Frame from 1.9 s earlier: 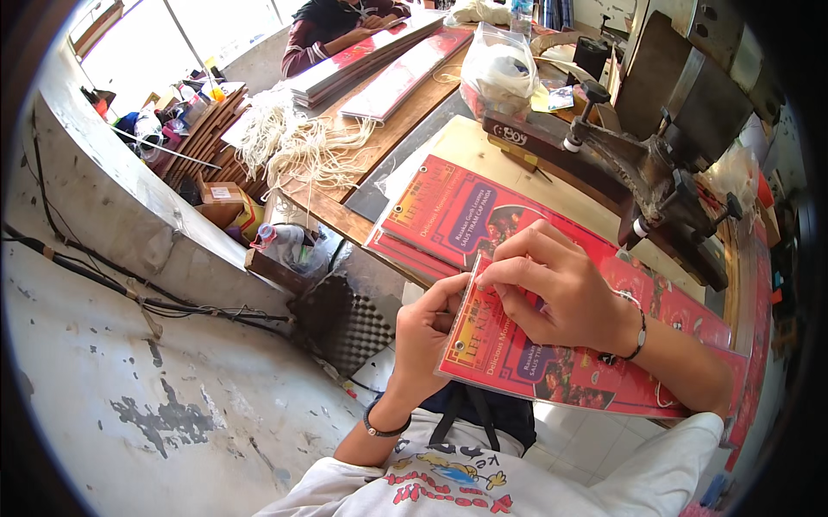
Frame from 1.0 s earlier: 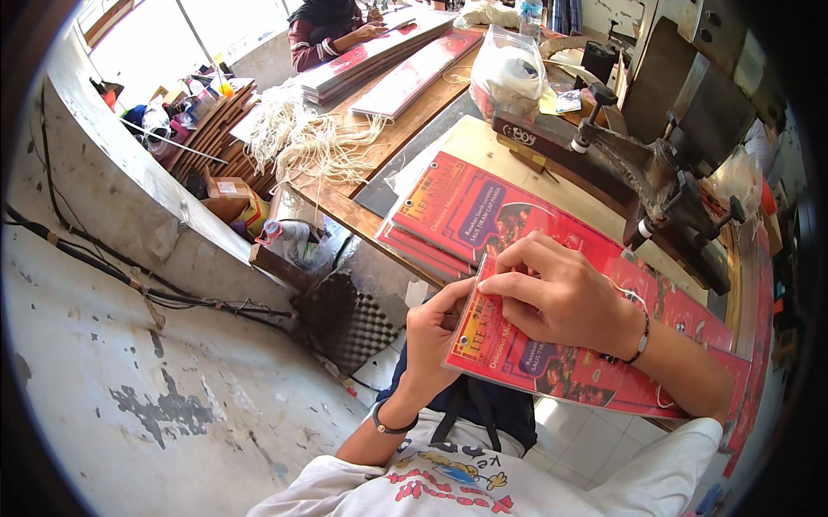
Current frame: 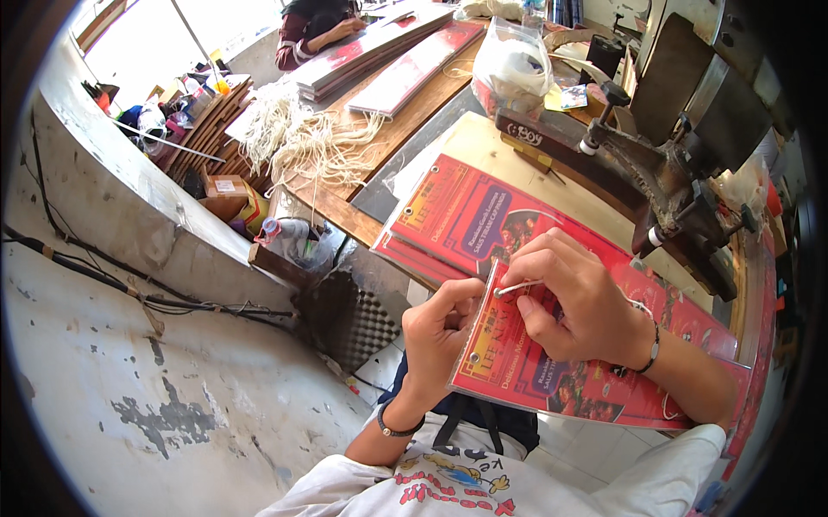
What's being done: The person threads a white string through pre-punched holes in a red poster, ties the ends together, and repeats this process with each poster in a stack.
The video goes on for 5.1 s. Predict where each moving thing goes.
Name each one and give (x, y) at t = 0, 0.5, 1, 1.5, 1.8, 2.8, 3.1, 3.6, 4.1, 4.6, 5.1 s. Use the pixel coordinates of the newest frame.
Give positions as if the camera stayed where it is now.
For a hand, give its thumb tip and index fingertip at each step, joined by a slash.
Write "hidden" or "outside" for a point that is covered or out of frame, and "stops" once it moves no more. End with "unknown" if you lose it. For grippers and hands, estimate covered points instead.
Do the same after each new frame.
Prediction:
white string: (520, 287) (635, 303) (521, 301) (515, 290) (638, 306) (544, 293) (537, 295) (490, 329) (481, 299) (497, 316) (515, 330)
left hand: (497, 306)/(482, 287) (497, 323)/(490, 290) (495, 312)/(485, 286) (501, 327)/(479, 288) (497, 324)/(487, 282) (476, 307)/(475, 299) (463, 313)/(464, 307) (380, 302)/(383, 298) (331, 302)/(323, 286) (518, 424)/(523, 381) (496, 411)/(525, 397)
right hand: (526, 297)/(516, 279) (517, 302)/(515, 290) (514, 300)/(511, 288) (513, 296)/(508, 278) (510, 310)/(498, 299) (555, 217)/(544, 214) (549, 217)/(536, 207) (552, 205)/(533, 209) (546, 211)/(529, 215) (543, 218)/(528, 219) (531, 235)/(522, 231)

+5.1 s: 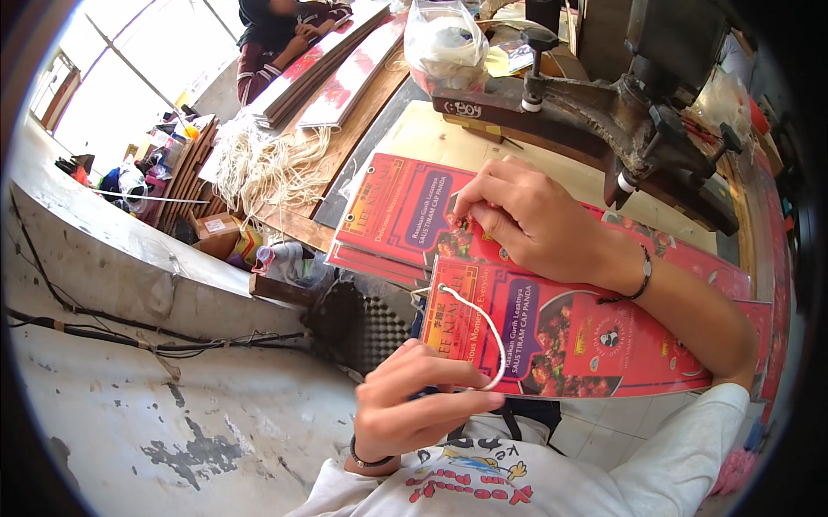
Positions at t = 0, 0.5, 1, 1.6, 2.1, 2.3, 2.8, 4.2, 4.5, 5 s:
red laminated poster: (593, 336) (593, 333) (609, 309) (605, 309) (617, 311) (610, 307) (599, 312) stops
white string: (484, 317) (490, 299) (505, 267) (493, 275) (503, 276) (495, 275) (453, 292) (424, 284) (426, 281) (432, 280)
left hand: (476, 404)/(496, 388) (497, 379)/(515, 361) (510, 356)/(522, 343) (505, 357)/(515, 353) (512, 361)/(521, 356) (505, 361)/(512, 354) (459, 347)/(461, 352) (426, 327)/(417, 325) (431, 328)/(422, 327) (430, 327)/(423, 327)
right hand: (480, 214)/(472, 211) (502, 157)/(506, 154) (503, 158)/(510, 158) (487, 158)/(496, 141) (498, 162)/(484, 123) (490, 172)/(481, 137) (488, 163)/(499, 150) (518, 159)/(539, 154) (503, 160)/(498, 142) (505, 158)/(517, 150)

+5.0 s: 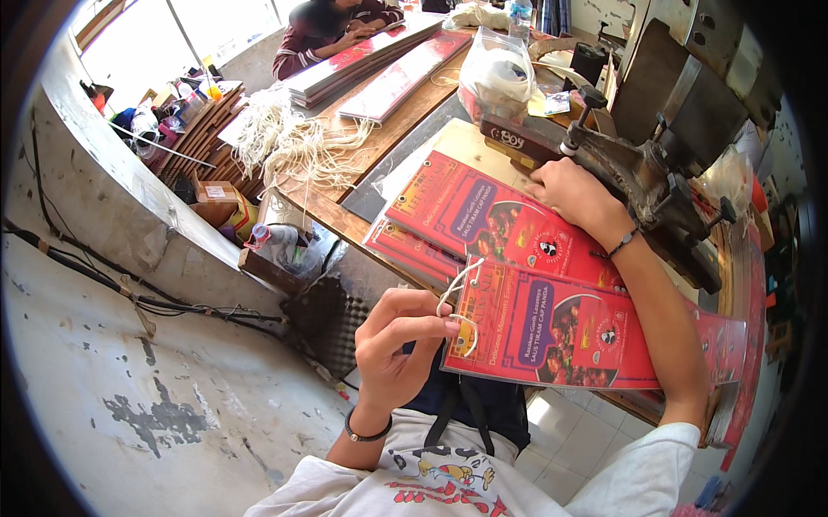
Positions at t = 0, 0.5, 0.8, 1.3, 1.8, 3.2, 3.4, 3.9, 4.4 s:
white string: (457, 282) (457, 279) (462, 286) (512, 224) (493, 230) (482, 229) (492, 227) (495, 235) (495, 235)
left hand: (451, 323)/(452, 320) (453, 321)/(455, 316) (451, 321)/(453, 316) (482, 161)/(474, 159) (484, 179)/(489, 169) (479, 184)/(516, 171) (479, 184)/(517, 169) (479, 192)/(516, 174) (480, 196)/(523, 177)
right hand: (528, 190)/(538, 185) (531, 194)/(560, 200) (532, 193)/(562, 198) (527, 201)/(549, 204) (528, 210)/(542, 208) (538, 215)/(547, 210) (561, 222)/(555, 216) (556, 227)/(558, 223) (557, 226)/(558, 226)

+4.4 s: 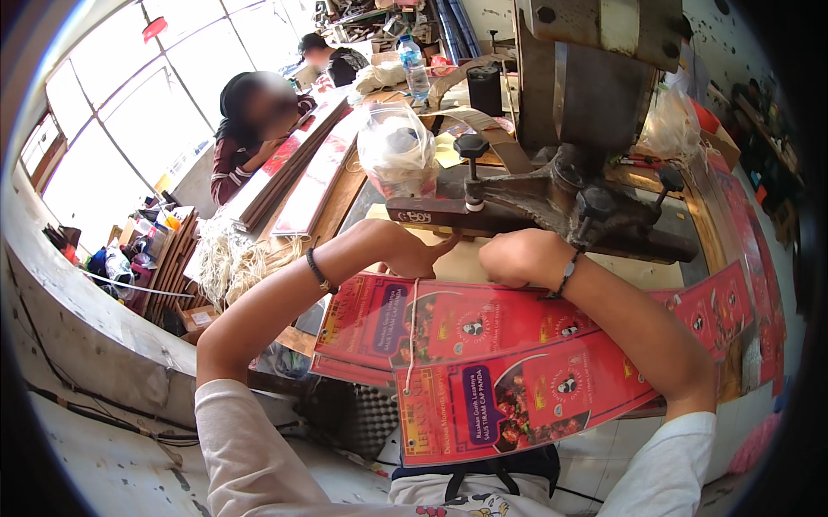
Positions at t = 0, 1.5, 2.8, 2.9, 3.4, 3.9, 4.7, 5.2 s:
red laminated poster: (563, 385) (563, 385) (563, 385) (563, 385) (553, 350) (554, 355) (541, 365) (546, 363)
white string: (413, 330) (413, 330) (413, 330) (413, 330) (419, 327) (415, 307) (378, 356) (385, 326)
wooden-handled awl: hidden hidden (418, 254) (421, 233) (455, 155) (456, 207) (427, 254) (426, 252)
left hand: (421, 273)/(457, 236) (408, 269)/(416, 250) (381, 325)/(360, 303) (364, 394)/(358, 380) (417, 384)/(401, 401) (420, 349)/(420, 340) (369, 377)/(386, 338) (385, 358)/(399, 322)
right hand: (502, 275)/(505, 272) (518, 277)/(516, 279) (414, 267)/(414, 237) (415, 255)/(423, 226) (423, 184)/(421, 191) (418, 222)/(428, 225) (397, 271)/(404, 292) (392, 269)/(398, 284)

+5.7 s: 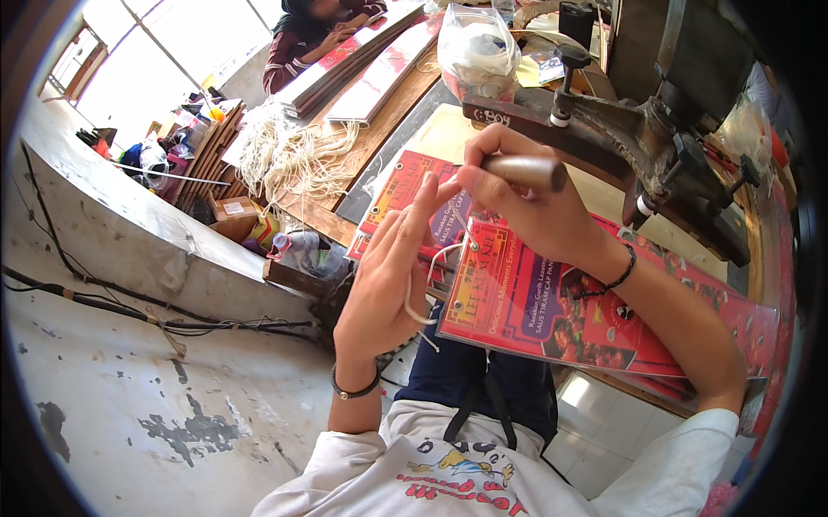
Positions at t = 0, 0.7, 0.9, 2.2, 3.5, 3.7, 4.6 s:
white string: (433, 265) (432, 273) (434, 259) (435, 251) (486, 287) (490, 287) (468, 321)
wooden-handled awl: (515, 172) (500, 240) (502, 249) (511, 226) (516, 210) (517, 210) (499, 243)
left hand: (431, 258)/(432, 173) (436, 242)/(434, 154) (427, 239)/(436, 158) (430, 289)/(426, 275) (435, 320)/(447, 307) (440, 320)/(457, 304) (441, 316)/(443, 302)
right hand: (458, 181)/(476, 183) (448, 280)/(474, 251) (455, 279)/(473, 253) (456, 247)/(477, 244) (452, 250)/(497, 262) (451, 248)/(503, 258) (449, 299)/(485, 272)

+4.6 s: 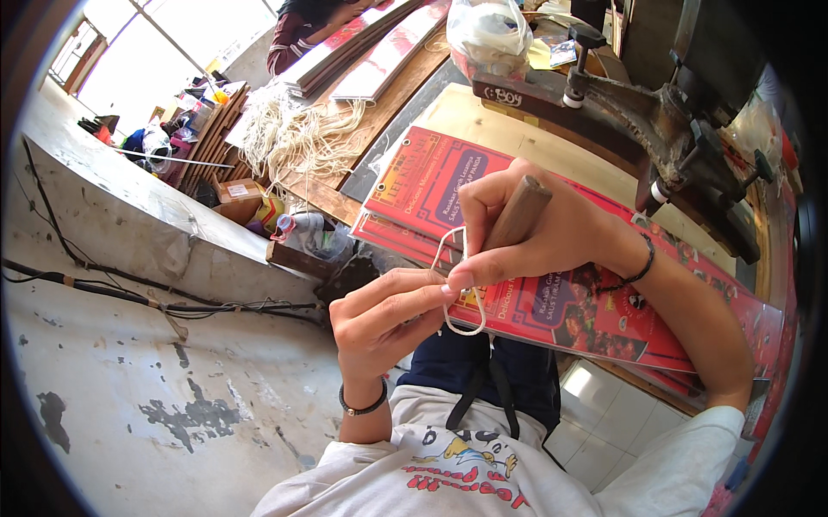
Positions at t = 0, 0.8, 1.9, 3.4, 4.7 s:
white string: (476, 304) (455, 311) (459, 316) (459, 311) (454, 309)
wooden-handled awl: (510, 222) (502, 243) (502, 227) stops
left hand: (447, 298)/(450, 283) (437, 295)/(423, 271) (459, 295)/(460, 281) (445, 296)/(442, 290) (455, 295)/(465, 289)
right hand: (456, 280)/(494, 253) (456, 307)/(489, 268) (455, 298)/(485, 262) stops

